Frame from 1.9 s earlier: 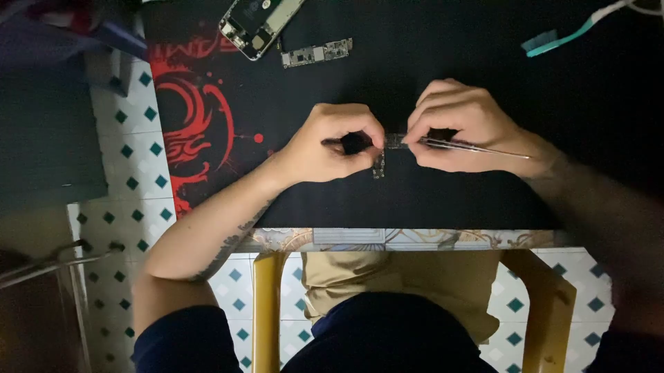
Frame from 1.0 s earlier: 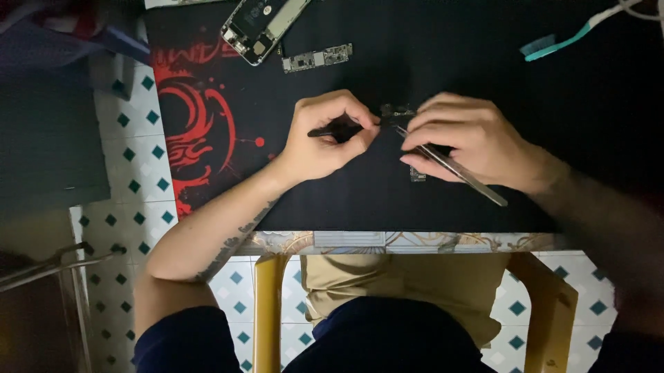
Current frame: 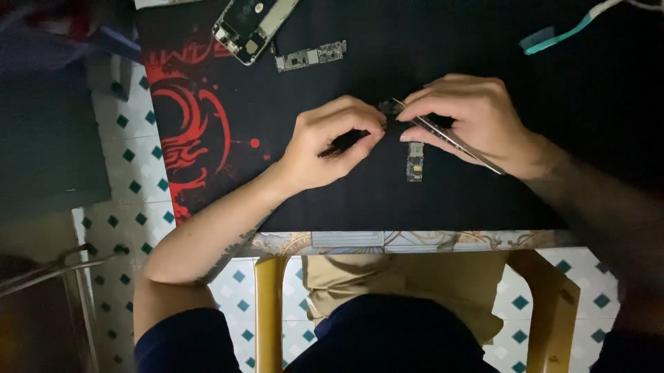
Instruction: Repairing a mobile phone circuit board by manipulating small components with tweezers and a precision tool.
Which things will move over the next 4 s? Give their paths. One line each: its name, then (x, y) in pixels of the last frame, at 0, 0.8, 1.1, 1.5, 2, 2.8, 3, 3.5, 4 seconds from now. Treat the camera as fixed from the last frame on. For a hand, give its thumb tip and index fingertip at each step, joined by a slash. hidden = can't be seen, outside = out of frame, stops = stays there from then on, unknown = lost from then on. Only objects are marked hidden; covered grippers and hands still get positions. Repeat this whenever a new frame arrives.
silver perforated tweezers: (452, 140) (483, 107) (494, 115) (493, 111) (497, 115) (493, 116) (493, 113) (503, 104) (499, 106)
black precision tweezers: (344, 141) (345, 141) (349, 141) (348, 143) (353, 145) (352, 141) (354, 136) (356, 145) (362, 148)
left hand: (380, 128)/(386, 136) (379, 135)/(380, 139) (382, 137)/(384, 138) (379, 135)/(395, 131) (389, 139)/(397, 134) (386, 132)/(392, 124) (387, 129)/(395, 116) (395, 143)/(402, 135) (399, 146)/(404, 143)
right hand: (403, 131)/(402, 119) (427, 91)/(423, 77) (424, 127)/(434, 118) (427, 122)/(438, 116) (424, 132)/(439, 126) (422, 130)/(432, 123) (422, 130)/(433, 120) (433, 124)/(449, 119) (429, 129)/(450, 125)

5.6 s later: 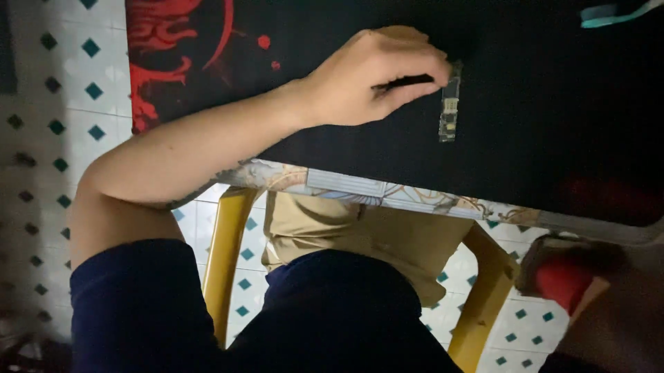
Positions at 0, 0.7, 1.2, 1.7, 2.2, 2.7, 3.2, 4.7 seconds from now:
L-shaped phone circuit board: (450, 105) (456, 105) (472, 109) (480, 110) (486, 80) (485, 79) (485, 79) (495, 80)
silver perforated tweezers: hidden hidden hidden hidden outside (634, 13) (590, 28) (586, 65)
black precision tweezers: (407, 82) hidden hidden hidden (427, 97) (455, 24) (478, 13) (479, 36)
left hand: (438, 91)/(441, 88) (417, 113)/(453, 110) (446, 92)/(455, 84) (448, 92)/(466, 95) (468, 70)/(485, 63) (492, 16)/(503, 10) (520, 16)/(522, 15) (506, 64)/(511, 61)

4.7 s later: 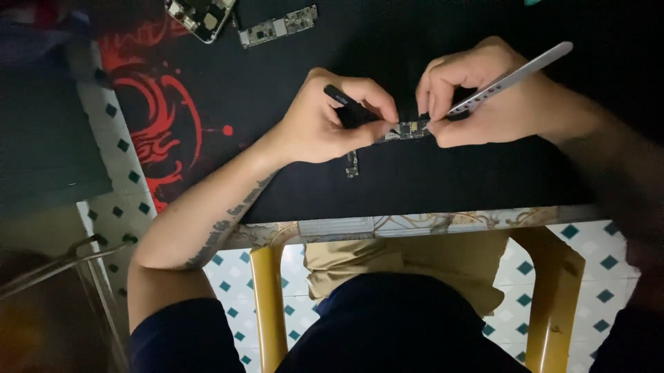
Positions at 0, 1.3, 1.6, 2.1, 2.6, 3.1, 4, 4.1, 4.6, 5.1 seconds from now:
L-shaped phone circuit board: (403, 130) (412, 127) (416, 127) (416, 126) (417, 127) (418, 127) (417, 126) (417, 126) (417, 126) (426, 127)
silver perforated tweezers: (496, 87) (509, 78) (501, 87) (504, 83) (503, 84) (504, 85) (499, 80) (499, 83) (499, 81) (501, 72)
black precision tweezers: (355, 107) (362, 117) (367, 121) (366, 122) (368, 122) (368, 123) (369, 122) (368, 123) (368, 123) (376, 130)
left hand: (395, 123)/(396, 121) (401, 129)/(402, 131) (408, 130)/(409, 135) (409, 129)/(407, 135) (407, 131)/(407, 136) (409, 131)/(408, 137) (410, 131)/(408, 136) (409, 131)/(408, 137) (409, 131)/(408, 137) (421, 135)/(421, 137)
right hand: (429, 133)/(447, 119) (442, 134)/(459, 122) (439, 133)/(451, 125) (439, 131)/(457, 123) (440, 132)/(456, 125) (439, 133)/(457, 124) (438, 134)/(451, 126) (437, 134)/(451, 125) (439, 134)/(454, 125) (443, 129)/(454, 121)

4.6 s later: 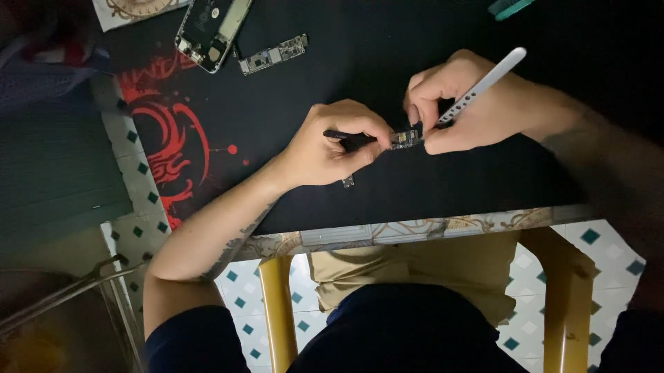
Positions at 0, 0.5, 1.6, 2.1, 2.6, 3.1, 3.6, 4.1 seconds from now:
silver perforated tweezers: (473, 92) (474, 84) (470, 85) (473, 83) (472, 92) (466, 81) stops

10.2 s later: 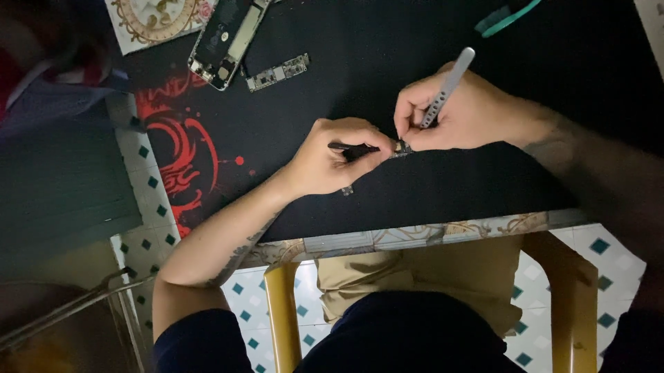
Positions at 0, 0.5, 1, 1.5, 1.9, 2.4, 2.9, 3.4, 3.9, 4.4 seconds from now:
silver perforated tweezers: (441, 97) (440, 99) (437, 96) (435, 96) (437, 94) (436, 97) (435, 97) (436, 95) (443, 92) (446, 85)
right hand: (403, 139)/(404, 138) (403, 142)/(403, 138) (401, 137)/(402, 135) (402, 138)/(403, 135) (401, 137)/(403, 136) (402, 141)/(404, 139) (402, 139)/(403, 138) (401, 138)/(402, 137) (401, 137)/(402, 137) (389, 124)/(388, 115)

